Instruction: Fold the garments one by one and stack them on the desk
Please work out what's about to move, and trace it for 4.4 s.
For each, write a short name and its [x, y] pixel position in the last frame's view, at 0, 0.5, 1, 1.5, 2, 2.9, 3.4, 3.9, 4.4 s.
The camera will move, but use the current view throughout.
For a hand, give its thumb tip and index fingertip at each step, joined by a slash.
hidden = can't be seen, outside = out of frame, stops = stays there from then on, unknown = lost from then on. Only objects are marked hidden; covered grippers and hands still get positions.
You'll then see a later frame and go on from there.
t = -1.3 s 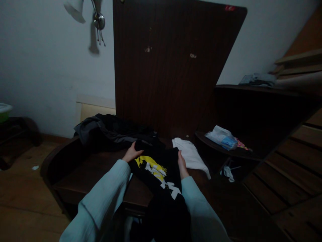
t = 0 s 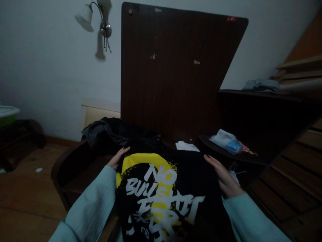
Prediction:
black T-shirt with yellow and white print: [162, 200] [159, 199] [156, 200] [155, 201] [154, 199] [155, 200] [154, 204] stops
left hand: [130, 149]/[130, 147] [130, 151]/[128, 149] [132, 155]/[130, 156] [129, 153]/[128, 152] [129, 157]/[132, 153] [126, 153]/[129, 152] [137, 173]/[144, 167] [149, 161]/[145, 160] [145, 164]/[143, 156]
right hand: [203, 157]/[200, 156] [190, 156]/[189, 155] [165, 168]/[164, 162] [171, 163]/[168, 160] [174, 162]/[171, 160] [171, 165]/[168, 164] [168, 171]/[166, 165] [160, 165]/[163, 161] [155, 163]/[162, 157]

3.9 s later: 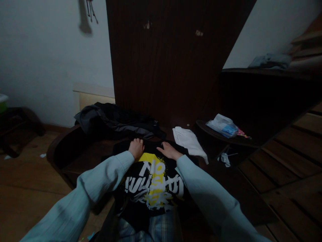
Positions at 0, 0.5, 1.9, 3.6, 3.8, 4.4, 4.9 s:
black T-shirt with yellow and white print: [153, 180] [151, 181] [148, 182] [150, 183] [149, 182] [146, 183] [151, 182]
left hand: [145, 146]/[142, 144] [142, 148]/[140, 141] [114, 157]/[112, 152] [101, 150]/[97, 151] [98, 145]/[93, 148] [106, 138]/[106, 137] [132, 165]/[135, 155]
right hand: [156, 148]/[160, 145] [151, 147]/[158, 142] [142, 154]/[143, 146] [145, 154]/[145, 146] [144, 153]/[145, 146] [137, 153]/[138, 146] [142, 155]/[138, 147]

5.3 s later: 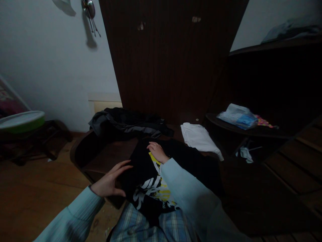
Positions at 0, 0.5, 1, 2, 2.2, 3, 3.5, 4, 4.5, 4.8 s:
black T-shirt with yellow and white print: [161, 180] [162, 181] [159, 180] [159, 180] [158, 179] [151, 177] [152, 178] [156, 178] stops
left hand: [127, 195]/[133, 168] [117, 176]/[120, 177] [139, 145]/[136, 147] [141, 147]/[142, 140] [139, 151]/[142, 146] [128, 151]/[132, 146] [148, 138]/[149, 140] [135, 139]/[135, 138] [137, 142]/[138, 141] [137, 140]/[138, 135]
right hand: [148, 148]/[146, 149] [148, 151]/[148, 152] [147, 152]/[147, 152] [146, 154]/[148, 155] [146, 154]/[148, 155] [135, 153]/[137, 145] [141, 153]/[136, 148] [170, 142]/[171, 137] [175, 143]/[175, 142] [176, 138]/[176, 137]

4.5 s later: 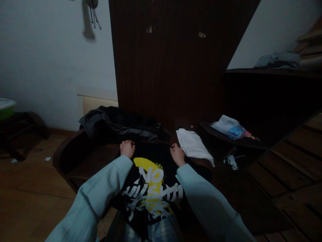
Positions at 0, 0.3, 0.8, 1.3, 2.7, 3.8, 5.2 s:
left hand: [132, 146]/[133, 145] [134, 144]/[134, 138] [136, 143]/[136, 138] [139, 148]/[143, 150] [139, 148]/[142, 150] [140, 148]/[142, 149] [135, 144]/[138, 146]
right hand: [171, 149]/[171, 148] [173, 144]/[173, 143] [165, 147]/[165, 141] [200, 161]/[205, 166] [199, 159]/[200, 159] [188, 189]/[183, 188] [174, 150]/[170, 147]

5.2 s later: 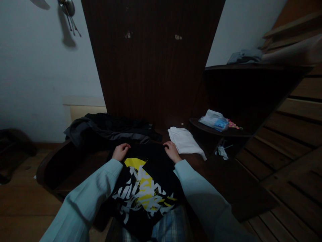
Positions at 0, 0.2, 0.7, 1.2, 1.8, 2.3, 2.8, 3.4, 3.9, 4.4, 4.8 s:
left hand: [127, 148]/[131, 149] [127, 148]/[131, 149] [127, 149]/[131, 149] [127, 149]/[131, 149] [121, 146]/[121, 148] [134, 152]/[134, 150] [134, 152]/[134, 150] [130, 149]/[132, 150] [129, 147]/[131, 148] [115, 150]/[117, 145] [116, 151]/[116, 146]
right hand: [166, 148]/[162, 146] [166, 149]/[162, 147] [165, 149]/[162, 147] [166, 148]/[163, 147] [158, 150]/[155, 144] [157, 153]/[157, 146] stops

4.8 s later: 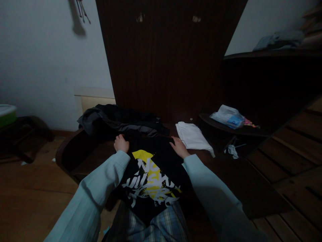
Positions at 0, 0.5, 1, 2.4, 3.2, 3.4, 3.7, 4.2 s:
black T-shirt with yellow and white print: [152, 177] [151, 177] [151, 178] [149, 177] [156, 174] [159, 166] stops
left hand: [125, 142]/[124, 137] [127, 142]/[127, 140] [127, 140]/[128, 138] [125, 143]/[125, 144] [135, 140]/[135, 139] [141, 132]/[140, 129] [147, 133]/[143, 127] [145, 133]/[144, 135]
right hand: [171, 142]/[170, 137] [171, 143]/[171, 142] [175, 145]/[171, 144] [172, 142]/[169, 140] [178, 145]/[179, 139] [174, 136]/[176, 128] [168, 133]/[172, 124] [169, 134]/[168, 132]

